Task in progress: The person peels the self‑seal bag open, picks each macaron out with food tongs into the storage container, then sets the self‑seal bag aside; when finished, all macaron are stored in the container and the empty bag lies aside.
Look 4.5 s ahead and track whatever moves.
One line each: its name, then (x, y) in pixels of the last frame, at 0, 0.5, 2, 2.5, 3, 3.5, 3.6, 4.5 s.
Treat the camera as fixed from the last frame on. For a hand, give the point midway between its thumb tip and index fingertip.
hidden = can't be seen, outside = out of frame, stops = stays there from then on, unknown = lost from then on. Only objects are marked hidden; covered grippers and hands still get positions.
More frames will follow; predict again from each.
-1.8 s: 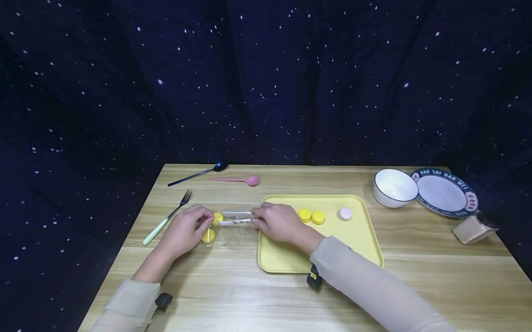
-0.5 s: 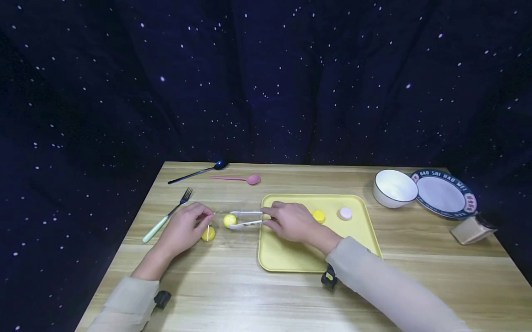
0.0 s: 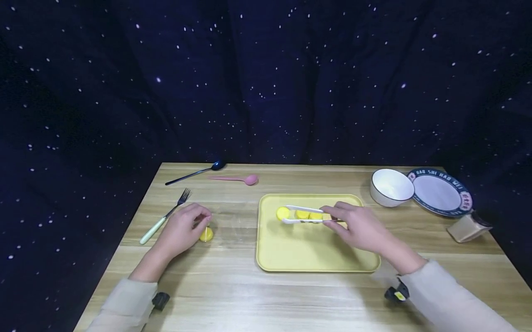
white food tongs: (308, 215) (369, 236) (258, 218) (234, 224) (229, 225) (226, 229) (225, 231) (246, 224)
yellow macaron: (283, 214) (343, 233) stops
yellow macaron: (206, 234) (206, 234) (206, 234) (206, 234) (206, 234) (206, 233) (206, 232) (226, 226)
left hand: (207, 217) (207, 217) (206, 216) (207, 216) (187, 217) (188, 225) stops
right hand: (315, 216) (377, 237) (266, 216) (243, 221) (239, 220) (235, 226) (234, 226) (254, 220)

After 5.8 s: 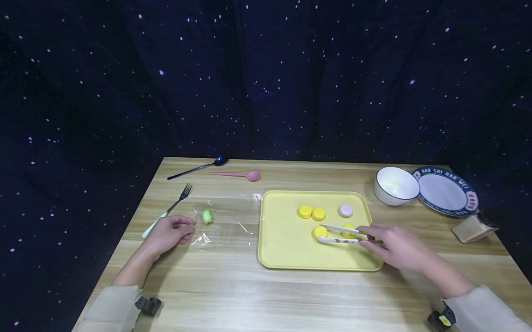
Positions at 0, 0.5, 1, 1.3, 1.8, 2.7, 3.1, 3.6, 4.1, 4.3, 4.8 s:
white food tongs: (343, 235) (329, 217) (278, 213) (273, 216) (254, 217) (225, 218) (230, 218) (249, 215) (292, 213) (309, 217) (315, 227)
green macaron: (207, 217) (207, 217) (207, 217) (207, 217) (207, 217) (208, 216) (213, 216) (233, 215) (274, 212) (291, 215) (297, 224)
right hand: (351, 235) (340, 219) (287, 212) (279, 215) (263, 215) (234, 215) (238, 214) (259, 213) (302, 214) (317, 218) (323, 226)

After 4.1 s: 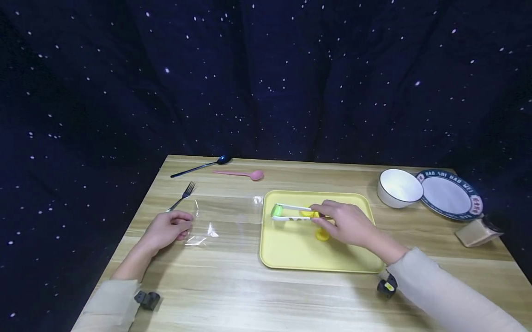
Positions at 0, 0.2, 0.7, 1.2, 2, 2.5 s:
white food tongs: (295, 213) (311, 218) (317, 228) (323, 229) (340, 228) (393, 217)
green macaron: (277, 211) (293, 215) (299, 224) (304, 226) (310, 231) (310, 231)
right hand: (305, 214) (320, 219) (326, 227) (332, 229) (351, 228) (401, 224)

